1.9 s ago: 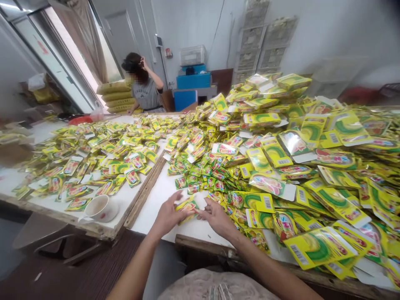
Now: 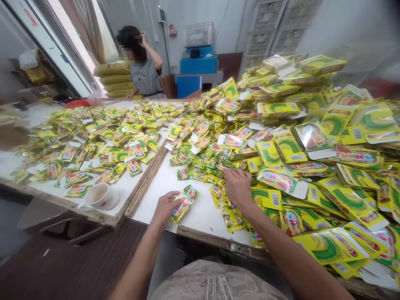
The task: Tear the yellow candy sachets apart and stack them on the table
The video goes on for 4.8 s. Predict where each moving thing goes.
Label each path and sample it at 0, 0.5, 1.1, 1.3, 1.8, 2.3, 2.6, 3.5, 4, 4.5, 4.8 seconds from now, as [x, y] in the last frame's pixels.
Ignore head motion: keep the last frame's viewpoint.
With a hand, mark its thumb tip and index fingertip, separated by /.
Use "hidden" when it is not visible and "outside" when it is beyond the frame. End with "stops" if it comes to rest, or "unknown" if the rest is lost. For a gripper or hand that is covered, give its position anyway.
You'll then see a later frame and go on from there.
yellow candy box: [181, 207] [173, 207] [181, 211] [182, 216] [183, 219] [186, 217] [185, 217] hidden hidden hidden hidden
green candy sachet: [191, 193] [182, 192] [191, 197] hidden hidden hidden hidden hidden hidden hidden hidden
yellow candy sachet: hidden hidden [210, 187] [199, 199] [200, 202] [198, 202] [196, 202] hidden hidden hidden hidden
yellow candy box: [280, 182] [280, 182] [280, 182] [280, 182] [280, 182] [280, 182] [280, 182] [280, 182] [219, 189] [181, 207] [184, 211]
left hand: [186, 198]/[182, 194] [179, 199]/[175, 194] [187, 202]/[183, 198] [190, 206]/[186, 199] [190, 208]/[187, 201] stops
right hand: [226, 178]/[220, 174] [203, 197]/[201, 193] [212, 187]/[208, 186] [204, 193]/[200, 195] [199, 200]/[198, 198] [196, 204]/[196, 195] [197, 205]/[197, 192] [253, 196]/[246, 182] [224, 188]/[219, 185] [222, 199]/[215, 196] [205, 186]/[202, 181]

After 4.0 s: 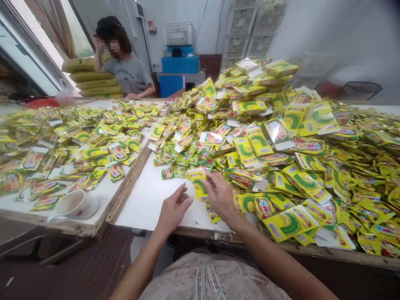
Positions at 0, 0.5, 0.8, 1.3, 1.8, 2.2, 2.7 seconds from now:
green candy sachet: [182, 201] [182, 201] [182, 201] [182, 201] [182, 201] [181, 194] [172, 195]
yellow candy box: [200, 183] [163, 206] [166, 209] [167, 207] [163, 203] [155, 208] [159, 213]
yellow candy sachet: hidden hidden [183, 180] [180, 186] [171, 189] [163, 193] hidden
left hand: [188, 197]/[186, 189] [172, 199]/[166, 192] [176, 201]/[173, 195] [174, 199]/[175, 194] [168, 194]/[170, 189] [161, 197]/[160, 194] [168, 204]/[170, 195]
right hand: [204, 182]/[200, 180] [205, 193]/[198, 191] [188, 182]/[185, 178] [183, 183]/[182, 181] [178, 184]/[178, 182] [181, 192]/[185, 195] [175, 195]/[177, 195]

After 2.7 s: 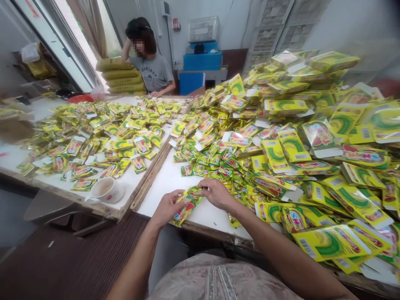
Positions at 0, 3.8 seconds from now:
left hand: [191, 201]/[192, 193] [189, 207]/[181, 192]

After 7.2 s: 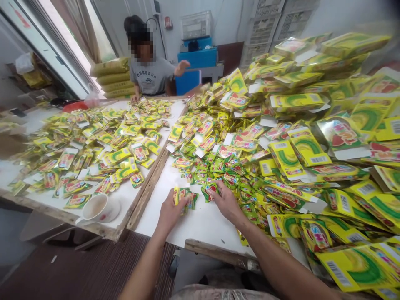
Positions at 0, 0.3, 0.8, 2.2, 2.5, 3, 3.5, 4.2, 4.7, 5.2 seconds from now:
yellow candy box: [182, 197] [176, 201] [193, 220] [195, 222] [193, 221] [191, 220] [194, 223] [194, 226] [194, 219] [134, 151]
green candy sachet: [209, 192] [211, 189] [204, 204] [207, 206] hidden hidden hidden hidden hidden hidden
left hand: [188, 196]/[182, 193] [183, 198]/[176, 192] [196, 219]/[198, 205] [201, 212]/[200, 202] [198, 209]/[198, 200] [198, 210]/[197, 201] [199, 213]/[199, 204] [201, 214]/[201, 206] [201, 210]/[200, 205] [152, 153]/[136, 143]
right hand: [208, 190]/[208, 184] [209, 188]/[208, 181] [202, 209]/[197, 202] [213, 203]/[202, 204] [205, 204]/[207, 200] [205, 204]/[207, 208] [204, 206]/[208, 204] [200, 214]/[200, 202] [204, 210]/[206, 196] [228, 194]/[220, 180]

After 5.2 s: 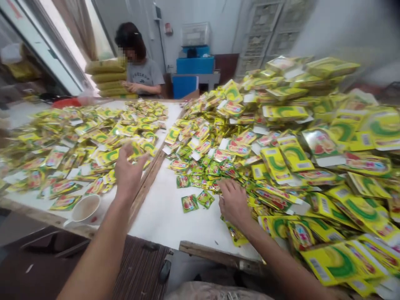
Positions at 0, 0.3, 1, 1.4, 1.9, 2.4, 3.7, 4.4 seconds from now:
yellow candy sachet: hidden hidden hidden hidden [201, 205] [216, 205] hidden hidden
left hand: [151, 154]/[135, 143] [184, 195]/[182, 194] [190, 200]/[185, 197] [187, 204]/[183, 197] [197, 204]/[191, 202] [215, 206]/[205, 203] [202, 207]/[199, 206] [201, 207]/[201, 208]
right hand: [223, 196]/[216, 182] [224, 186]/[219, 182] [216, 191]/[208, 188] [214, 188]/[208, 187] [204, 202]/[204, 196] [216, 204]/[219, 205] [227, 198]/[229, 200] [223, 199]/[220, 200]

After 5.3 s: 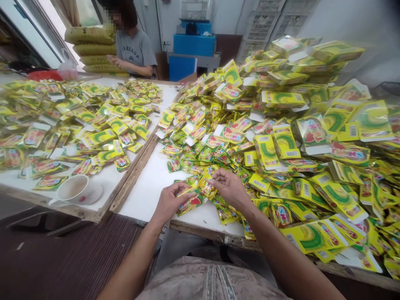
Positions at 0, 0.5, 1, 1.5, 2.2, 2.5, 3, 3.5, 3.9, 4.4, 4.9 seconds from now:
yellow candy box: [189, 201] [189, 202] [185, 202] [186, 201] [179, 206] [129, 141] hidden hidden hidden hidden hidden
yellow candy sachet: [208, 185] [204, 186] [202, 184] [194, 184] hidden hidden hidden hidden hidden hidden hidden
green candy sachet: hidden hidden hidden hidden hidden [180, 188] [177, 185] [192, 188] [206, 193] [217, 194] hidden
yellow candy sachet: hidden hidden hidden hidden hidden hidden [202, 190] [201, 191] [218, 197] [230, 199] hidden
left hand: [193, 195]/[189, 190] [192, 193]/[189, 191] [187, 191]/[185, 190] [189, 192]/[186, 187] [182, 192]/[180, 187] [148, 154]/[135, 147] [180, 180]/[179, 179] [198, 187]/[199, 184] [209, 190]/[207, 188] [227, 199]/[219, 191] [264, 222]/[252, 213]
right hand: [207, 180]/[212, 181] [206, 180]/[211, 183] [205, 184]/[212, 188] [198, 187]/[198, 184] [191, 196]/[188, 189] [206, 186]/[202, 177] [202, 183]/[199, 181] [201, 185]/[201, 185] [219, 195]/[221, 194] [226, 196]/[229, 201] unknown

